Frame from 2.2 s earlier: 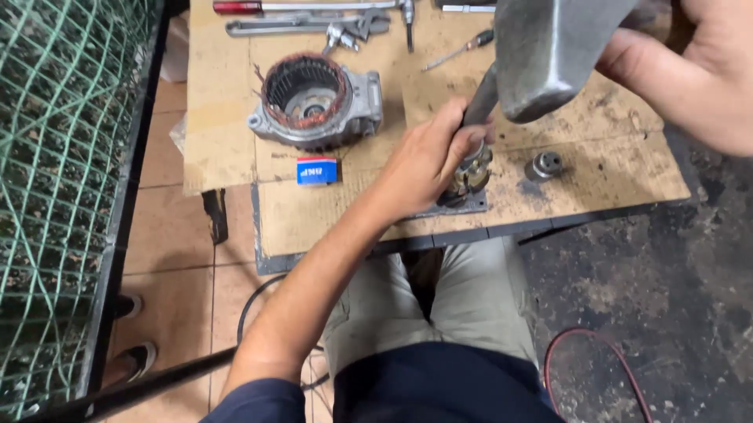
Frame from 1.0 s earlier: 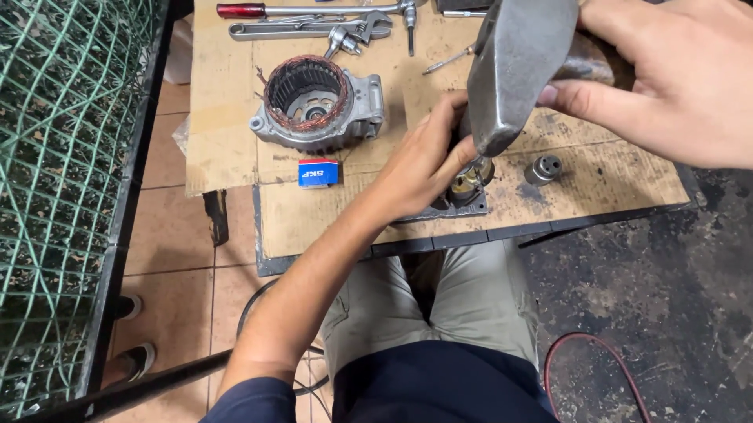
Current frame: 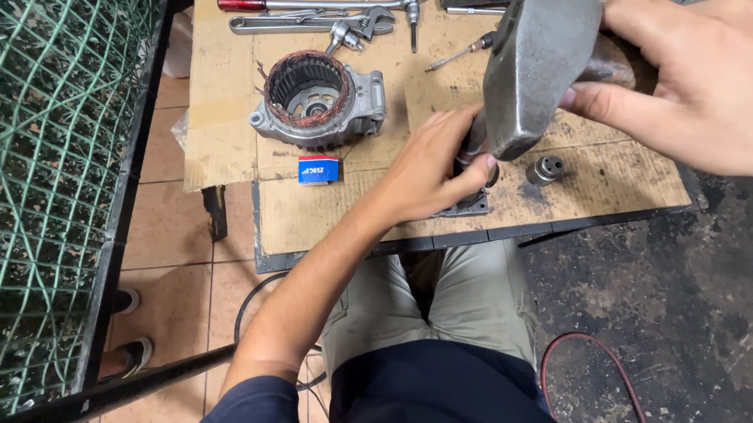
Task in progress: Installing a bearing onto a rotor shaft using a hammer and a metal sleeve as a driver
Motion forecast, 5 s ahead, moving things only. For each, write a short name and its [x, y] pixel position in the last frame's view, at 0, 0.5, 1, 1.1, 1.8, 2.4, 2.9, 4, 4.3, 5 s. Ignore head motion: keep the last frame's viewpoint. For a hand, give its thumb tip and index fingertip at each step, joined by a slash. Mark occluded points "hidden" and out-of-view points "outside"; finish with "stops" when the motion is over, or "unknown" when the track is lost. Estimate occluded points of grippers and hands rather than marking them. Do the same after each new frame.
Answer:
steel hammer with wooden handle: [547, 68] [559, 57] [589, 101] [589, 109] [596, 119] stops
long metal sleeve tube: [476, 133] [483, 123] [497, 108] [500, 110] [497, 112] [497, 113] [501, 108] [497, 111] stops
left hand: [493, 159]/[491, 106] [485, 175]/[497, 120] [491, 171]/[499, 110] [491, 171]/[499, 111] [486, 175]/[482, 103] [483, 180]/[482, 98] [508, 128]/[507, 80] [490, 143]/[496, 102] stops
right hand: [558, 95]/[560, 40] [568, 84]/[571, 20] [584, 124]/[606, 120] [578, 131]/[604, 131] [488, 142]/[505, 95] [489, 143]/[486, 101] [495, 143]/[499, 105] [475, 184]/[505, 109] [475, 183]/[504, 109] [473, 182]/[498, 113]

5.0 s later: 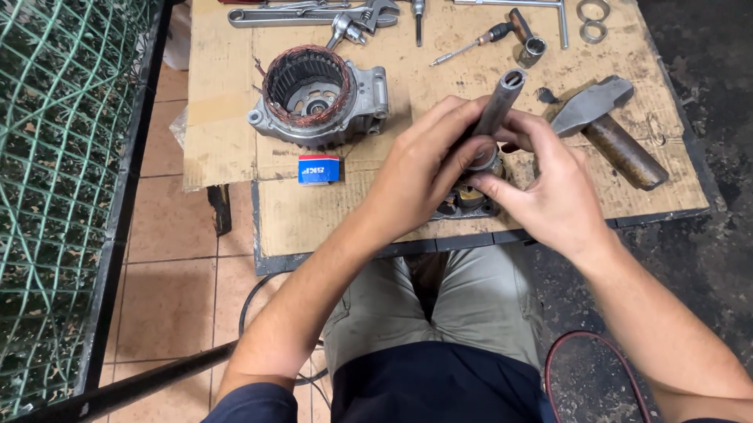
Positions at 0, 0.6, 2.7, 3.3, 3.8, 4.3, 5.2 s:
steel hammer with wooden handle: [604, 123] [594, 115] [617, 51] [597, 71] [592, 114] [601, 123] [601, 123]
long metal sleeve tube: [495, 109] [498, 112] [496, 118] [487, 107] [484, 109] [494, 115] [427, 121]
alternator rotor with shaft: [468, 190] [479, 186] [479, 186] [479, 186] [479, 186] [473, 183] [462, 165]
bearing with reddish-brown seal: [481, 157] [486, 159] [486, 165] [483, 160] [480, 154] [484, 157] [506, 98]
left hand: [487, 145]/[497, 101] [491, 149]/[496, 107] [484, 155]/[492, 133] [474, 140]/[482, 109] [475, 142]/[484, 114] [488, 148]/[497, 120] [400, 127]/[410, 122]
right hand: [475, 184]/[502, 113] [582, 148]/[608, 129] [633, 67]/[641, 23] [612, 89]/[639, 23] [583, 131]/[607, 129] [469, 175]/[484, 113] [496, 114]/[503, 71]

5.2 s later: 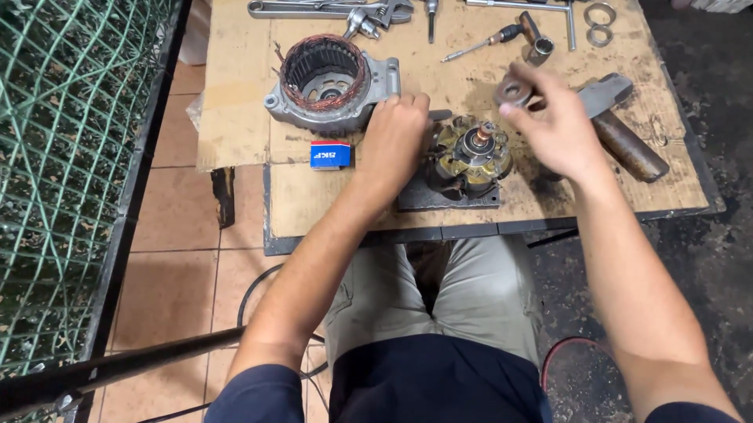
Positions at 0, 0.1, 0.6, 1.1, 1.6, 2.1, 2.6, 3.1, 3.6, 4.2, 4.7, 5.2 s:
long metal sleeve tube: [435, 115] hidden hidden hidden hidden hidden hidden hidden hidden hidden hidden [511, 28]
bearing with reddish-brown seal: [513, 93] [500, 109] [502, 110] [505, 112] [508, 113] [508, 113] [508, 113] [502, 121] [497, 107] [475, 140] stops
left hand: [409, 119]/[419, 115] [412, 124]/[417, 113] [475, 182]/[451, 102] [474, 166]/[442, 111] [467, 166]/[440, 119] [466, 203]/[452, 111] [461, 211]/[451, 120] [442, 192]/[439, 113] [420, 118]/[430, 104] [437, 123]/[429, 121] [436, 133]/[447, 137] outside/[502, 13]
right hand: [503, 108]/[511, 67] [499, 127]/[499, 88] [468, 179]/[491, 99] [479, 169]/[492, 101] [473, 176]/[492, 109] [464, 208]/[496, 116] [491, 199]/[498, 108] [500, 147]/[501, 102] [499, 128]/[494, 78] [475, 172]/[463, 119] [511, 106]/[505, 84] [502, 89]/[511, 39]

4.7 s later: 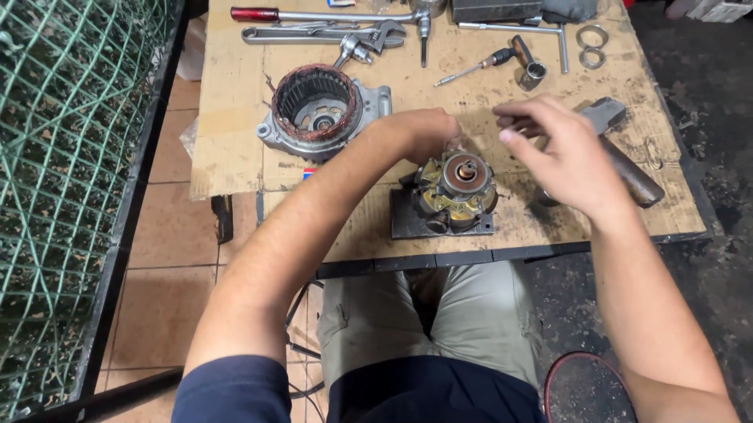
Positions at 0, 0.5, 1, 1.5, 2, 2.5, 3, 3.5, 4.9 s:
steel hammer with wooden handle: [612, 137] [612, 137] [612, 137] [612, 137] [612, 137] [612, 137] [587, 140] [589, 114] [630, 79]
long metal sleeve tube: hidden [497, 70] [486, 125] [494, 116] [490, 131] [490, 137] stops
bearing with reddish-brown seal: [466, 174] [466, 174] [466, 174] [466, 174] [466, 174] [466, 174] [473, 185] stops
left hand: [430, 154]/[442, 159] [523, 35]/[488, 54] [502, 117]/[518, 84] [478, 123]/[482, 64] [501, 141]/[508, 89] [496, 158]/[500, 111] [490, 167]/[492, 145] [482, 166]/[490, 151] [480, 169]/[491, 156]
right hand: [503, 135]/[497, 111] [492, 123]/[500, 73] [477, 159]/[471, 145] [522, 137]/[527, 98] [476, 174]/[484, 149] [480, 174]/[478, 151] [575, 170]/[614, 116] [592, 138]/[601, 149] [633, 98]/[649, 25]

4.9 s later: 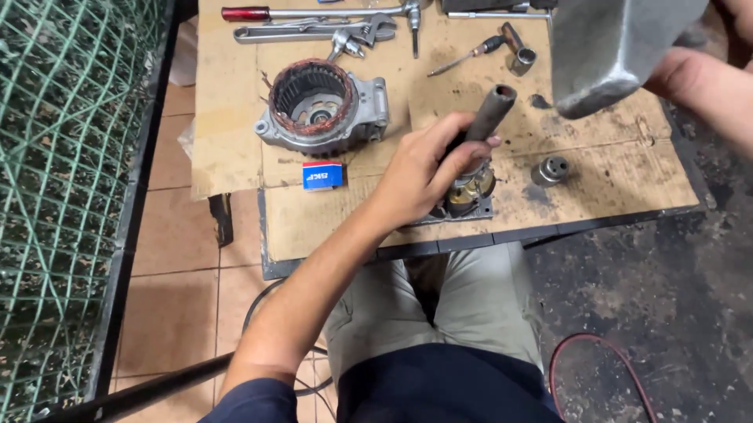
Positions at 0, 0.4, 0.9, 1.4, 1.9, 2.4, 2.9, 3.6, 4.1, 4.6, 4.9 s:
steel hammer with wooden handle: [624, 47] [584, 111] stops
long metal sleeve tube: [487, 119] [491, 119] [476, 72] [398, 154] [389, 167] [378, 166] [378, 170] [380, 161] [377, 166] [393, 170] [386, 171]
alternator rotor with shaft: [467, 190] [467, 190] [467, 190] [467, 190] [457, 159] [456, 165] [455, 168] [457, 158] [442, 160] [446, 171] [445, 168]
bearing with reddish-brown seal: [473, 167] [478, 166] [467, 155] [534, 105] [519, 171] [540, 181] [540, 186] [517, 185] [545, 159] [475, 149] [462, 157]
left hand: [480, 146]/[490, 133] [487, 147]/[494, 132] [481, 103]/[498, 93] [448, 212]/[406, 152] [453, 200]/[403, 162] [429, 195]/[389, 171] [427, 203]/[389, 174] [439, 212]/[397, 161] [432, 215]/[389, 169] [444, 214]/[405, 175] [439, 212]/[399, 177]
right hand: [627, 67]/outside [574, 130]/[599, 131] [478, 200]/[494, 120] [534, 119]/[504, 101] [488, 161]/[500, 158] [494, 169]/[510, 171] [500, 184]/[523, 181] [480, 189]/[503, 175] [504, 157]/[524, 147] [456, 187]/[455, 134] [450, 197]/[440, 124]

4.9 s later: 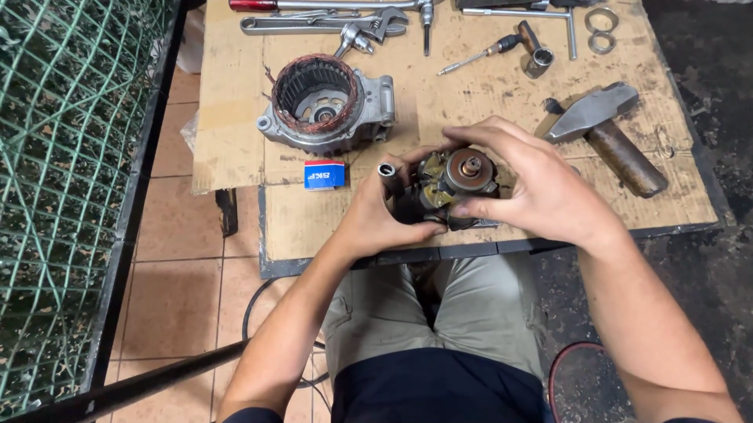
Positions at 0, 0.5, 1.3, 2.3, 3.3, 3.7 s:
long metal sleeve tube: [391, 180] [353, 149] [490, 120] [481, 131] stops
alternator rotor with shaft: [449, 189] [452, 186] [463, 202] stops
left hand: [443, 224]/[404, 186] [379, 171]/[376, 156] [493, 146]/[512, 129] [480, 159]/[497, 131] [476, 164]/[489, 131] [479, 163]/[490, 129]
right hand: [455, 211]/[449, 134] [450, 202]/[458, 131] [458, 194]/[468, 142] [466, 193]/[459, 151] [469, 194]/[465, 140] [473, 199]/[475, 130]

